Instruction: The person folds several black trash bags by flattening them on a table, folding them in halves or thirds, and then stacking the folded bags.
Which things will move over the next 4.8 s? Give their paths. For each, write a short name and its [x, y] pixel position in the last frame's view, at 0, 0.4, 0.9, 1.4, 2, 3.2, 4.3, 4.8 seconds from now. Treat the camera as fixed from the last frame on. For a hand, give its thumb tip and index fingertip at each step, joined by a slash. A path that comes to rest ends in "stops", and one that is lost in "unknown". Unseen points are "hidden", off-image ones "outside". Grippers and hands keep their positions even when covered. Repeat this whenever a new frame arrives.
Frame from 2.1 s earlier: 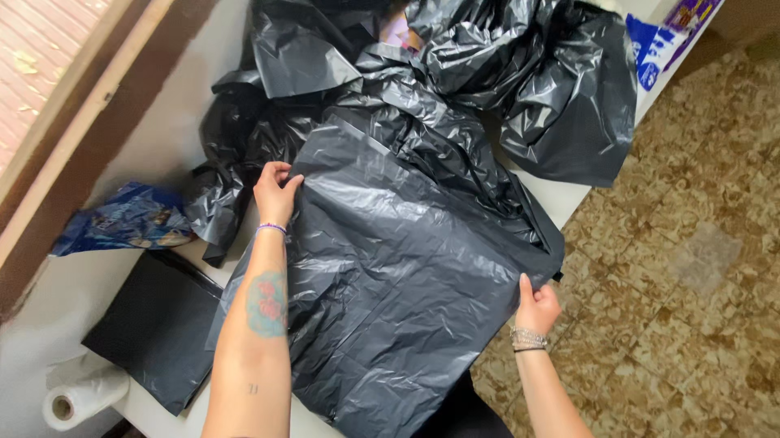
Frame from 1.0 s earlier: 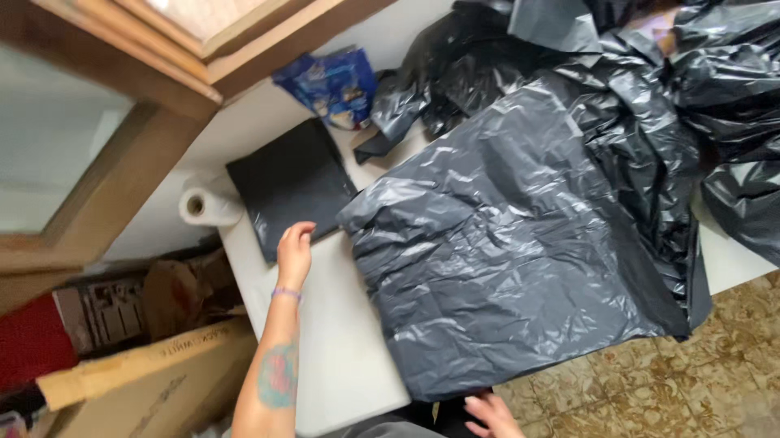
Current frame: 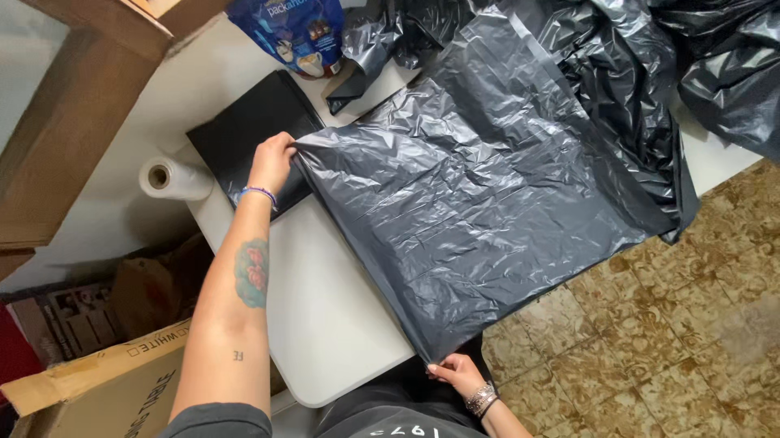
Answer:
black trash bag: [478, 189] [478, 197] [473, 199] [458, 202] [452, 202] [463, 196] [446, 192] [432, 186]
left hand: [292, 150]/[294, 151] [302, 153]/[291, 149] [388, 252]/[375, 227] [343, 237]/[332, 235] [338, 199]/[331, 212] [373, 287]/[367, 300] [410, 361]/[400, 373] [356, 290]/[338, 241]
right hand: [429, 366]/[435, 372] [420, 373]/[420, 377] [438, 358]/[439, 361] [544, 140]/[544, 130] [522, 89]/[533, 85] [412, 163]/[404, 158] [290, 155]/[292, 148] [374, 286]/[355, 257]

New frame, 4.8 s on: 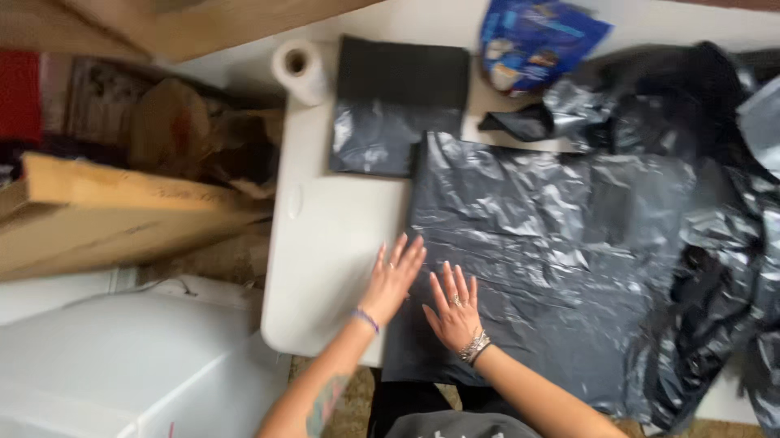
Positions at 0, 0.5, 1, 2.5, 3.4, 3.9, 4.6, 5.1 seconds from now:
black trash bag: [536, 268] [544, 273] [524, 269] [514, 277] [510, 279] [504, 275] [537, 287] [522, 277]
left hand: [403, 296]/[425, 250] [409, 277]/[398, 251] [407, 344]/[389, 334] [385, 291]/[378, 298] [362, 349]/[355, 348] [376, 360]/[369, 352] [390, 346]/[384, 332] [362, 316]/[354, 305]
right hand: [423, 306]/[430, 275] [515, 331]/[522, 306] [582, 377]/[577, 394] [628, 416]/[642, 427] [635, 245]/[640, 251] [622, 243]/[624, 249] [655, 293]/[670, 287] [624, 370]/[661, 384]

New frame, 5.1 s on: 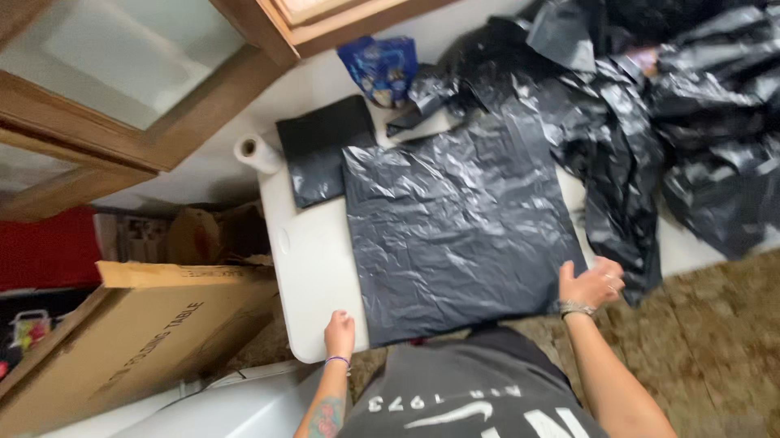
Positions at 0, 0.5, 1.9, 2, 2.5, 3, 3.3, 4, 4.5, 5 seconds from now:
black trash bag: [457, 229] [449, 235] [444, 262] [446, 262] [448, 253] [450, 249] [446, 248] stops
left hand: [353, 312]/[347, 308] [374, 337]/[359, 322] [349, 239]/[347, 243] [349, 235]/[348, 239] [338, 234]/[327, 228] [410, 288]/[405, 261] [339, 270]/[325, 256] [375, 317]/[383, 309] [355, 293]/[356, 284] [347, 246]/[343, 240]
right hand: [568, 264]/[600, 260] [543, 298]/[557, 323] [551, 222]/[555, 228] [542, 218]/[547, 223] [533, 209]/[543, 212] [481, 284]/[482, 255] [516, 278]/[532, 252] [349, 304]/[334, 293] [380, 244]/[371, 212] [363, 277]/[363, 274]

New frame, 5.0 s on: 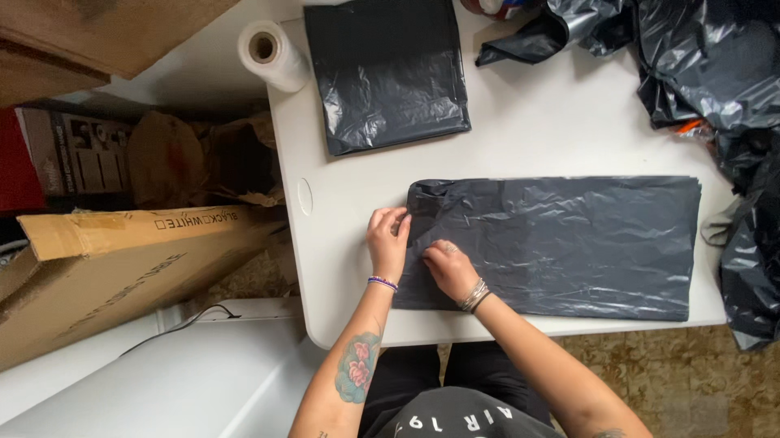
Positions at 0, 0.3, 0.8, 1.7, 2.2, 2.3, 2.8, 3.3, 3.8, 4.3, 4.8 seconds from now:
black trash bag: [548, 247] [546, 246] [551, 245] [564, 242] [566, 241] [570, 242] [556, 247] [566, 242] [568, 246] [558, 246] [551, 246]
left hand: [409, 217]/[405, 209] [442, 266]/[440, 268] [430, 212]/[431, 204] [437, 201]/[441, 198] [445, 195]/[446, 192] [485, 199]/[449, 209] [406, 232]/[403, 209] [420, 234]/[424, 227] [425, 249]/[426, 249] [412, 257]/[395, 236] [421, 264]/[393, 240]
right hand: [424, 259]/[425, 256] [454, 223]/[437, 220] [447, 228]/[444, 224] [442, 242]/[449, 224] [441, 246]/[453, 221] [444, 246]/[456, 222] [440, 251]/[439, 245] [445, 242]/[443, 249] [435, 249]/[429, 241] [437, 240]/[431, 236] [428, 244]/[427, 230]

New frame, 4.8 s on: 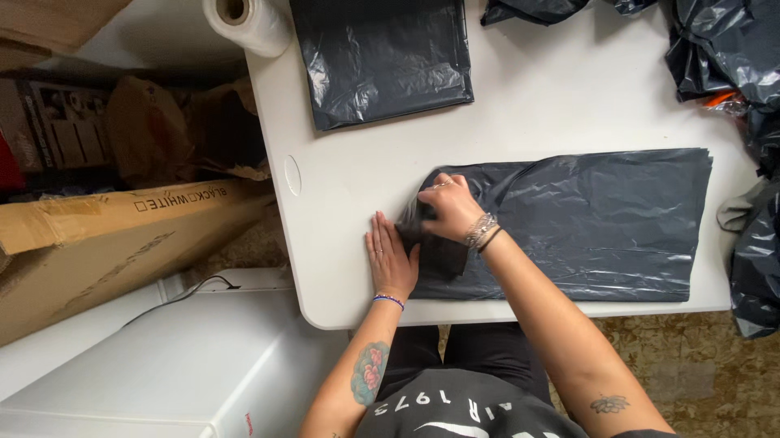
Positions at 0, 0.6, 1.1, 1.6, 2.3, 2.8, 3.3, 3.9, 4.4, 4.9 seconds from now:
black trash bag: [555, 229] [547, 227] [545, 227] [547, 227] [540, 230] [538, 222] [545, 225] [544, 222] [740, 192] [574, 201]
left hand: [418, 244]/[387, 220] [411, 246]/[382, 222] [406, 222]/[404, 187] [372, 188]/[352, 159] [432, 275]/[438, 271] [464, 249]/[455, 202] [415, 195]/[409, 172] [530, 184]/[513, 170] [772, 62]/[730, 75] [482, 245]/[470, 231]
right hand: [424, 225]/[424, 210] [446, 161]/[442, 170] [487, 248]/[497, 249] [486, 247]/[498, 253] [476, 231]/[467, 226] [500, 228]/[515, 196] [651, 293]/[642, 291] [499, 277]/[500, 285] [764, 294]/[757, 293] [592, 299]/[597, 291]

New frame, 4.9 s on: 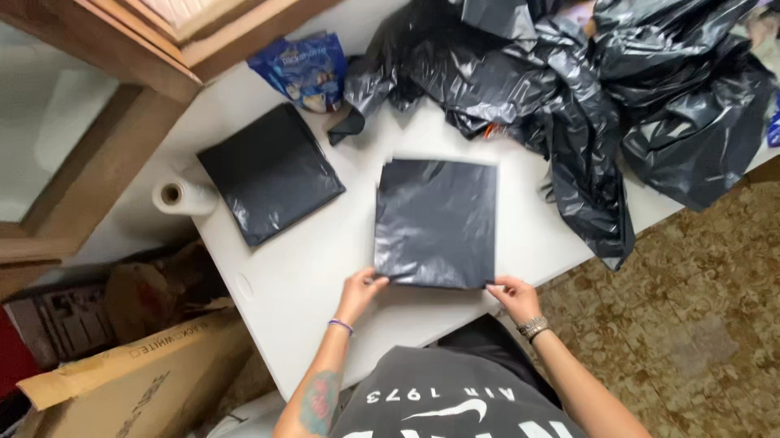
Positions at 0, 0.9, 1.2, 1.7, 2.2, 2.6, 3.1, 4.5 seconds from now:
black trash bag: [436, 224] [430, 245] [431, 243] [430, 250] [439, 250] [392, 250] [272, 170] [262, 171]
left hand: [388, 279]/[379, 274] [391, 297]/[390, 288] [385, 296]/[382, 291] [383, 304]/[379, 300] [392, 265]/[380, 261] [359, 278]/[361, 248] [244, 216]/[237, 201] [351, 247]/[350, 255]
right hand: [486, 287]/[489, 280] [475, 288]/[483, 288] [481, 293]/[485, 294] [478, 307]/[488, 305] [467, 268]/[482, 265] [430, 257]/[433, 245] [416, 237]/[415, 240] [539, 208]/[567, 205]

